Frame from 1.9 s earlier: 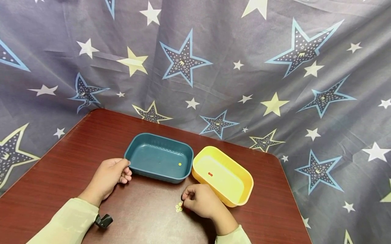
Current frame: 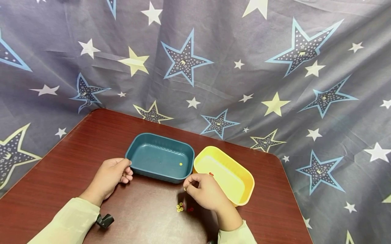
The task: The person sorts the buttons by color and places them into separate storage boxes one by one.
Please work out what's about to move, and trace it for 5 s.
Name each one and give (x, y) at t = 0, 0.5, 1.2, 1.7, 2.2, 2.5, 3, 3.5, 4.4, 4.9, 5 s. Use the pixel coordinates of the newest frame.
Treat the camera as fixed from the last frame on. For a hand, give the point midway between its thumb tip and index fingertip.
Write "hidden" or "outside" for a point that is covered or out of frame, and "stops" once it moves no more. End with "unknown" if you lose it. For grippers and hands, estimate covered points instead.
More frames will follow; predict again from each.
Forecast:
small yellow button: (185, 189) (185, 184) (186, 173) (183, 167) (181, 162) (180, 164) (181, 168) stops
right hand: (182, 186) (182, 181) (183, 171) (180, 165) (178, 160) (178, 160) (179, 165) (187, 176) (189, 206) stops

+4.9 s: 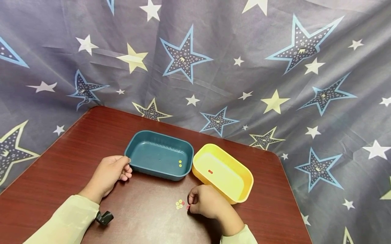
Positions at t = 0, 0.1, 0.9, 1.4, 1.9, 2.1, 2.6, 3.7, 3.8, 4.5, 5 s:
small red button: (189, 206) (189, 206) (190, 206) (190, 206) (190, 204) (190, 203) (188, 204) (195, 187) (196, 185) (206, 172) (211, 166)
right hand: (187, 206) (187, 207) (188, 207) (189, 207) (188, 204) (188, 203) (186, 203) (192, 186) (194, 184) (202, 170) (207, 164)

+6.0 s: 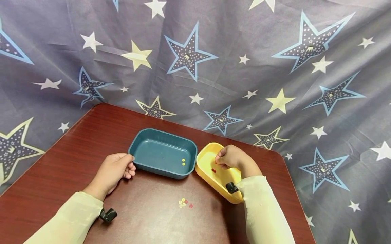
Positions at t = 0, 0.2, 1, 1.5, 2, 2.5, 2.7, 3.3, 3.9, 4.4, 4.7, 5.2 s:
right hand: (213, 162) (213, 162) (211, 170) (201, 189) (191, 202) (189, 203) stops

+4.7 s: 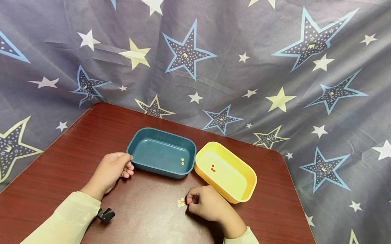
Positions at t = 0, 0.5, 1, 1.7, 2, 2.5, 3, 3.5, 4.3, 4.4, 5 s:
small red button: (189, 205) (189, 204) (190, 202) (193, 196) (197, 190) (206, 176) (211, 168) (213, 163) (208, 166) stops
right hand: (186, 204) (187, 203) (187, 200) (191, 194) (195, 188) (203, 176) (207, 168) (210, 162) (212, 159) (212, 159) (207, 166)

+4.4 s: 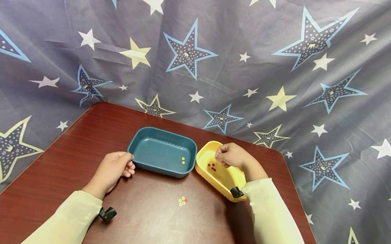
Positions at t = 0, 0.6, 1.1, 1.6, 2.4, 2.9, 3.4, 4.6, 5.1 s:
small red button: (186, 200) (186, 200) (186, 200) (186, 200) (186, 200) (186, 201) (186, 200) (187, 201) (194, 192)
right hand: (213, 158) (208, 165) (197, 189) (185, 200) (184, 201) (185, 202) (185, 202) (185, 201) (192, 191)

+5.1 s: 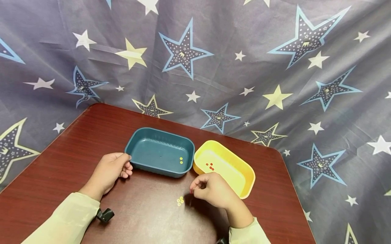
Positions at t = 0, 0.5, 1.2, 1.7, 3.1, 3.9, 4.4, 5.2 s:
small red button: (192, 192) (202, 177) (214, 163) (214, 161) hidden (209, 169) stops
right hand: (190, 191) (199, 176) (211, 161) (211, 160) (193, 185) (180, 202) (179, 202) (181, 198)

